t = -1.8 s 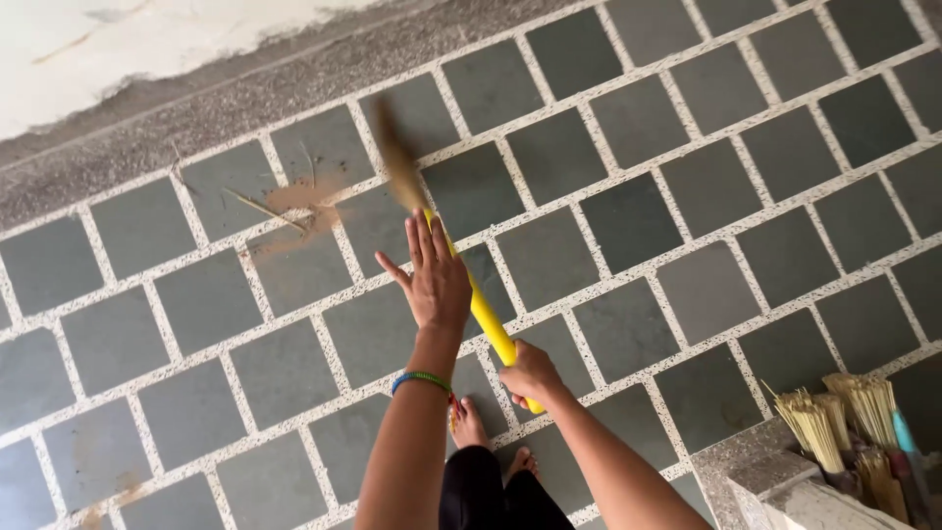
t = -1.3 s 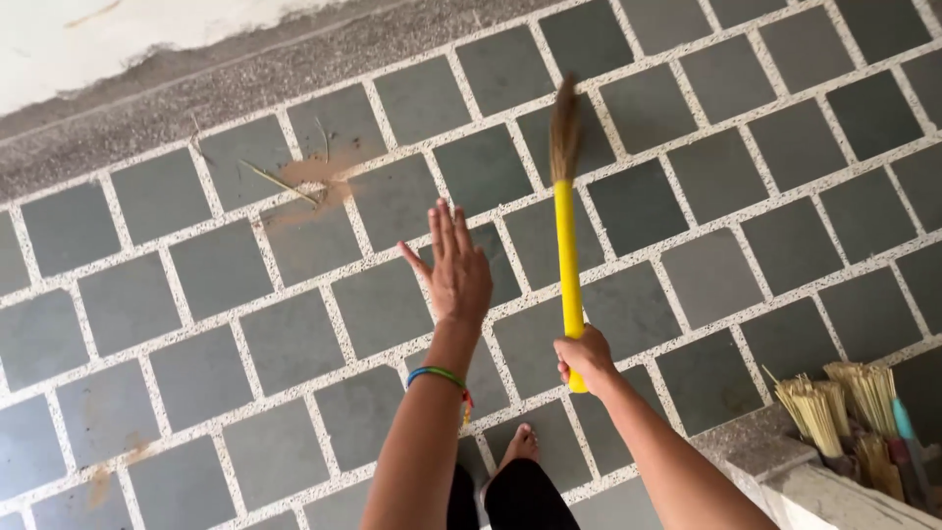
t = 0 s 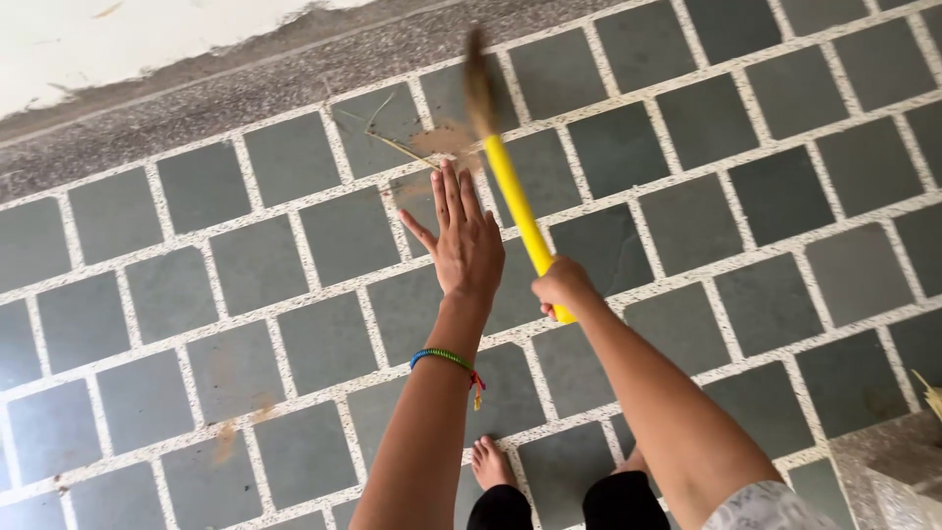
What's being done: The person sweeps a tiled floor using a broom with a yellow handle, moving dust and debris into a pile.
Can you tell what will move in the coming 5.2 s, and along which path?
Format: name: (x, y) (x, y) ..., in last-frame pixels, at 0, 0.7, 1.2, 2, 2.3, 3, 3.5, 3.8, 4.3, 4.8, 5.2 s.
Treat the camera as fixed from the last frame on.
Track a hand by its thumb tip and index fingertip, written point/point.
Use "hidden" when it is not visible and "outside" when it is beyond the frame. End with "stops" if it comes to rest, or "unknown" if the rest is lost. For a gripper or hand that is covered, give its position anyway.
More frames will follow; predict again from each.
grass broom with yellow handle: (506, 177) (600, 223) (472, 265) (521, 312) (465, 306) (491, 330) (551, 306) (565, 337) (686, 355) (638, 329) (750, 343)
pile of brown dust and straw bits: (436, 147) (436, 147) (437, 191) (383, 201) (362, 224) (401, 201) stops
left hand: (486, 217)/(461, 173) (504, 257)/(480, 216) (500, 286)/(469, 245) (501, 352)/(471, 312) (494, 369)/(462, 338) (522, 427)/(519, 441) (556, 412)/(544, 419) (561, 428)/(546, 434) (637, 453)/(616, 445) (637, 434)/(618, 441) (704, 435)/(679, 435)
right hand: (542, 287)/(543, 277) (591, 344)/(597, 339) (531, 384)/(535, 371) (542, 452)/(547, 433) (512, 447)/(521, 442) (498, 447)/(500, 475) (524, 445)/(530, 443) (528, 438)/(531, 444) (600, 459)/(604, 458) (605, 458)/(607, 457) (677, 447)/(686, 442)

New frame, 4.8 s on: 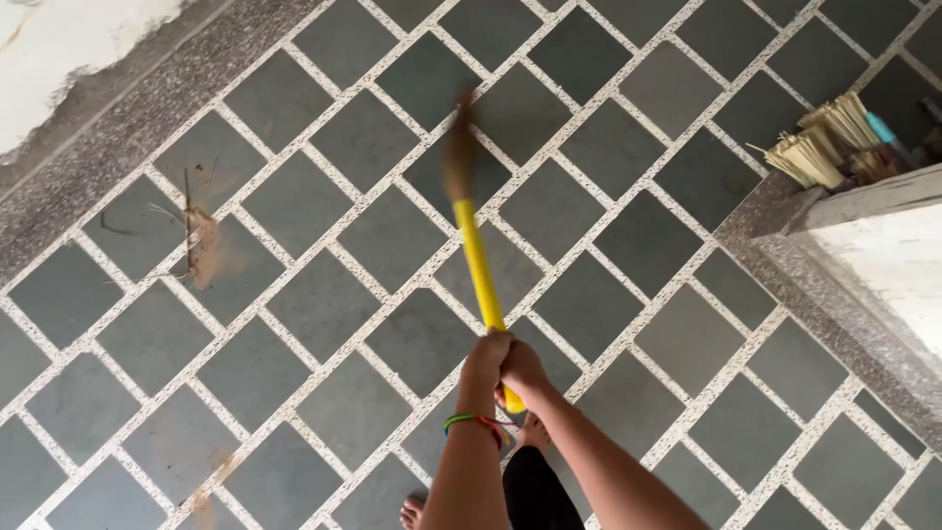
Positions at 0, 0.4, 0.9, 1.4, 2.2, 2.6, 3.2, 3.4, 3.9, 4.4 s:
grass broom with yellow handle: (474, 247) (567, 214) (542, 206) (594, 173) (522, 143) (650, 183) (519, 124) (578, 119) (576, 129) (569, 103)
left hand: (510, 331)/(506, 345) (570, 305)/(559, 315) (552, 289)/(546, 303) (575, 257)/(564, 262) (548, 229)/(542, 246) (616, 239)/(601, 248) (551, 203)/(546, 228) (579, 213)/(561, 229) (570, 205)/(558, 219) (565, 185)/(551, 204)
right hand: (491, 363)/(495, 362) (542, 324)/(552, 317) (526, 314)/(530, 309) (549, 255)/(554, 259) (541, 240)/(541, 241) (586, 239)/(590, 243) (543, 226)/(545, 227) (568, 219)/(576, 218) (543, 214)/(550, 216) (547, 186)/(552, 191)

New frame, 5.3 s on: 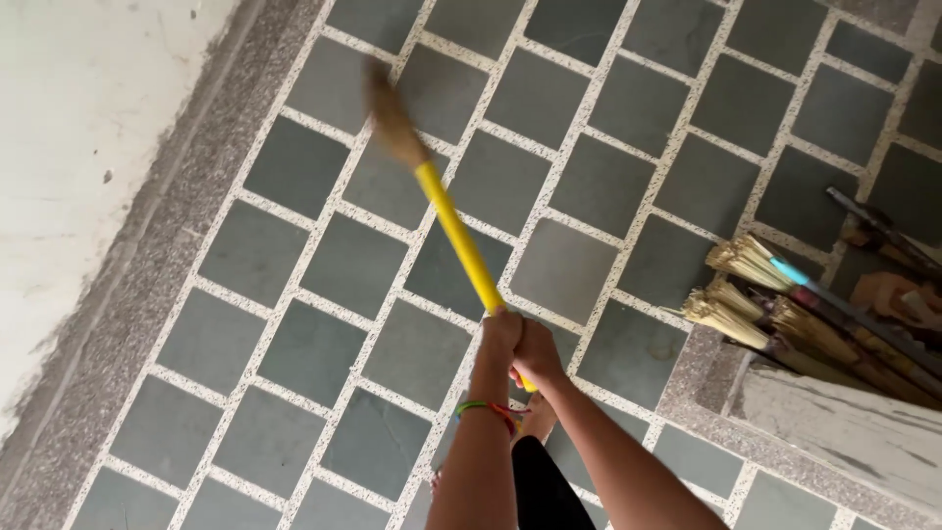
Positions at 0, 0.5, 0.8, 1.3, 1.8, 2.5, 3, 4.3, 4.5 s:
grass broom with yellow handle: (452, 225) (546, 253) (435, 231) (591, 240) (429, 227) (523, 230) (486, 183) (441, 140) (396, 135)
left hand: (508, 307)/(509, 327) (540, 337)/(533, 341) (493, 311)/(490, 327) (569, 318)/(559, 322) (489, 306)/(487, 323) (516, 299)/(512, 308) (526, 276)/(519, 285) (472, 224)/(469, 240) (456, 214)/(458, 240)
right hand: (498, 342)/(500, 340) (511, 341)/(519, 334) (484, 344)/(488, 353) (552, 316)/(549, 319) (475, 338)/(478, 344) (494, 313)/(503, 316) (498, 297)/(505, 296) (449, 245)/(457, 247) (435, 245)/(439, 250)

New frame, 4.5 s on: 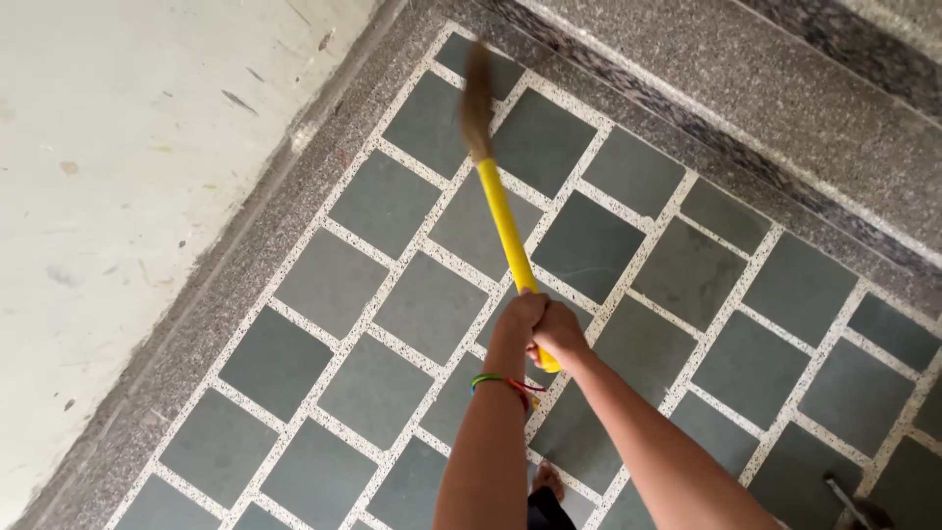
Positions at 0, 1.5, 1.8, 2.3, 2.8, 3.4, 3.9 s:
grass broom with yellow handle: (499, 209) (505, 219) (460, 250) (542, 236) (465, 294) (488, 244) (422, 320)
left hand: (544, 291)/(540, 316) (443, 332)/(438, 293) (446, 330)/(429, 293) (465, 326)/(446, 290) (454, 340)/(432, 300) (452, 339)/(429, 301) (452, 340)/(425, 307)
right hand: (523, 320)/(526, 326) (537, 297)/(557, 322) (517, 330)/(542, 336) (586, 313)/(607, 340) (526, 375)/(550, 384) (534, 316)/(558, 347) (503, 378)/(534, 383)

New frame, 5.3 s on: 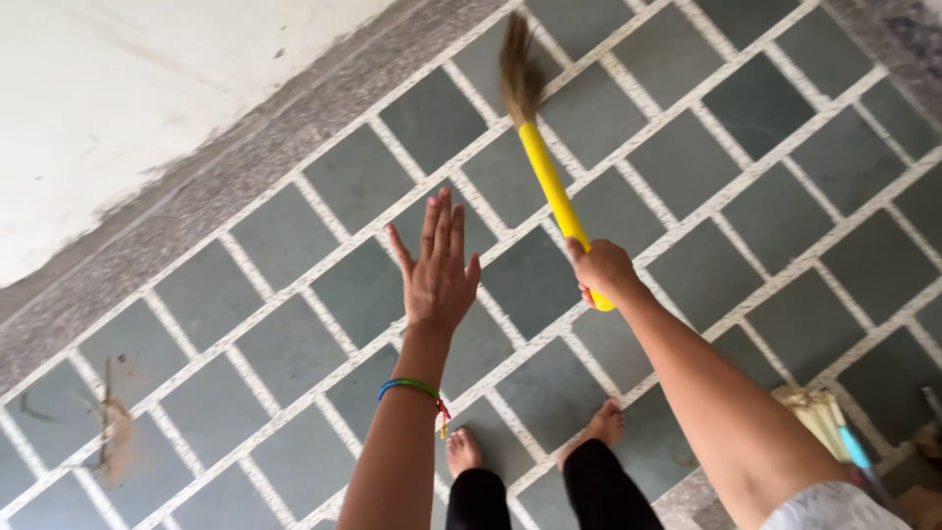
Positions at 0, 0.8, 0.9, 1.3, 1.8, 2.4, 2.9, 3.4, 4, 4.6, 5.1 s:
grass broom with yellow handle: (543, 166) (604, 180) (632, 193) (518, 238) (657, 208) (522, 250) (561, 179) (424, 235) (589, 244) (478, 291) (707, 335)
left hand: (476, 255)/(456, 204) (514, 246)/(498, 200) (522, 249)/(506, 203) (524, 255)/(506, 210) (554, 261)/(545, 212) (530, 271)/(519, 218) (457, 275)/(439, 224) (440, 275)/(421, 227) (488, 293)/(474, 242) (519, 312)/(506, 261) (574, 369)/(572, 321)
right hand: (564, 239)/(579, 276) (629, 276)/(639, 311) (636, 273)/(643, 311) (560, 334)/(574, 344) (665, 291)/(669, 321) (565, 352)/(578, 367) (566, 242)/(579, 273) (498, 311)/(524, 308) (596, 330)/(606, 358) (548, 389)/(567, 396) (691, 414)/(693, 443)

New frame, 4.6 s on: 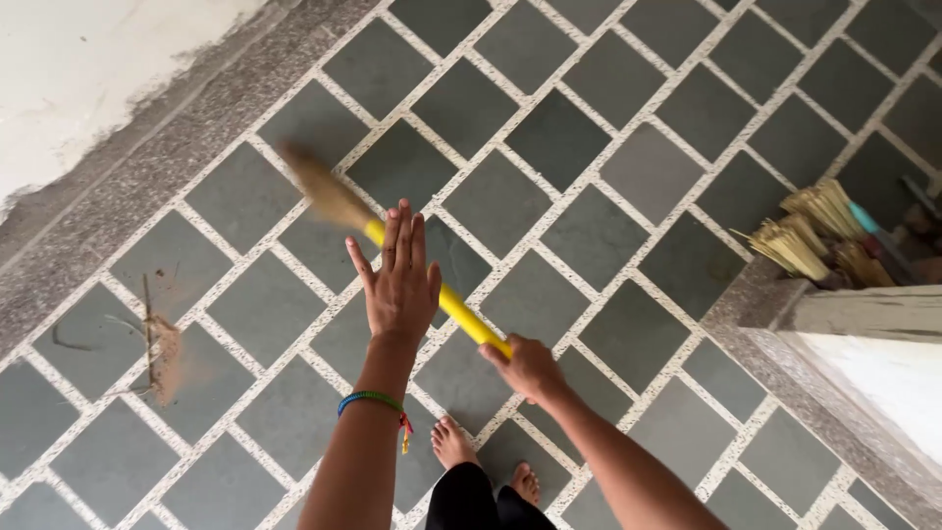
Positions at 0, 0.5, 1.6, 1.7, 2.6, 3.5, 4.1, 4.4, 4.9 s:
grass broom with yellow handle: (403, 261) (624, 274) (480, 345) (449, 355) (375, 348) (319, 237) (340, 184) (335, 158) (303, 200)
left hand: (435, 265)/(414, 216) (493, 312)/(482, 263) (363, 437)/(336, 393) (342, 443)/(313, 398) (255, 476)/(214, 440) (257, 348)/(233, 312) (260, 260)/(245, 232) (247, 260)/(221, 230) (242, 254)/(205, 230)
right hand: (481, 345)/(504, 353) (620, 351)/(627, 379) (482, 449)/(493, 464) (464, 473)/(477, 474) (406, 460)/(417, 455) (349, 303)/(365, 299) (396, 231)/(399, 213) (379, 203)/(389, 197) (382, 245)/(381, 214)

